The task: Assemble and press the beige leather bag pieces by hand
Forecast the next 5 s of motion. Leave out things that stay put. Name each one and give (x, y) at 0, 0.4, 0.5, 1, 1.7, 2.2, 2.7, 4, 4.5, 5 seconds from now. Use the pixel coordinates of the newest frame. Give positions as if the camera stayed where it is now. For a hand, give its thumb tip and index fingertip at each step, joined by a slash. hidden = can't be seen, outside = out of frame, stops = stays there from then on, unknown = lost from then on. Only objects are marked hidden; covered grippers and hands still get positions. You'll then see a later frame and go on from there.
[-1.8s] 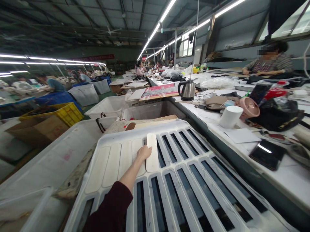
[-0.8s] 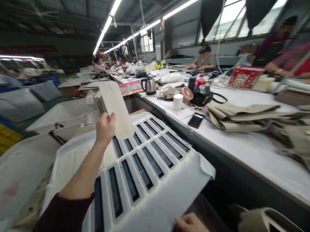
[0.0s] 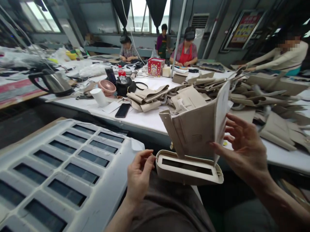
beige bag insert with cream oblong base: (201, 128) (194, 136) (192, 140) (191, 155) (181, 162) (180, 162) (176, 164) (169, 160) (170, 162) (181, 166)
beige leather bag shell with handle: (189, 173) (185, 174) (182, 174) (182, 177) (177, 177) (179, 176) (177, 178) (170, 178) (173, 180) (178, 181)
left hand: (152, 158)/(152, 153) (152, 154)/(157, 153) (154, 155)/(162, 154) (154, 156)/(165, 155) (156, 155)/(167, 153) (157, 155)/(167, 154) (156, 155)/(167, 153) (167, 161)/(173, 160) (165, 155)/(172, 155) (154, 157)/(160, 158)
right hand: (208, 144)/(227, 116) (202, 151)/(217, 129) (198, 153)/(212, 133) (199, 163)/(195, 147) (189, 174)/(183, 158) (187, 165)/(182, 160) (183, 167)/(182, 167) (173, 161)/(166, 156) (172, 162)/(164, 158) (172, 165)/(163, 160)

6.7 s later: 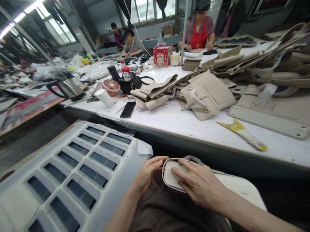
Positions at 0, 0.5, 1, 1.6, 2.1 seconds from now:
beige bag insert with cream oblong base: (213, 184) (215, 185) (215, 186) (220, 186) (226, 187)
beige leather bag shell with handle: (206, 193) (208, 195) (209, 196) (213, 195) (215, 196)
left hand: (165, 162)/(170, 160) (164, 166)/(177, 168) (166, 166)/(174, 164) (170, 169)/(175, 163) (172, 168)/(177, 165)

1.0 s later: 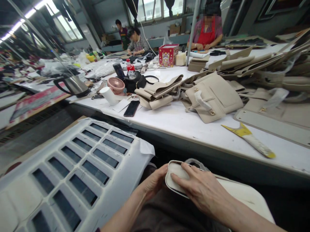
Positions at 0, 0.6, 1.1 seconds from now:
beige bag insert with cream oblong base: (218, 191) (222, 191) (229, 193)
beige leather bag shell with handle: (211, 200) (215, 199) (218, 201)
left hand: (168, 167)/(176, 166) (172, 170)/(177, 164) (175, 169)/(179, 166)
right hand: (185, 184)/(172, 176) (187, 183)/(175, 173) (186, 182)/(179, 176)

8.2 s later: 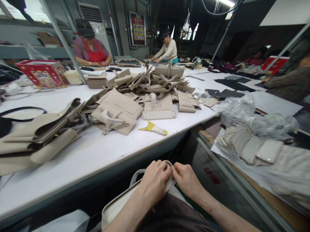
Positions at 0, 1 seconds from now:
beige bag insert with cream oblong base: (131, 200) (145, 195)
beige leather bag shell with handle: (143, 203) (150, 203)
left hand: (170, 176)/(169, 179) (164, 163)/(170, 166)

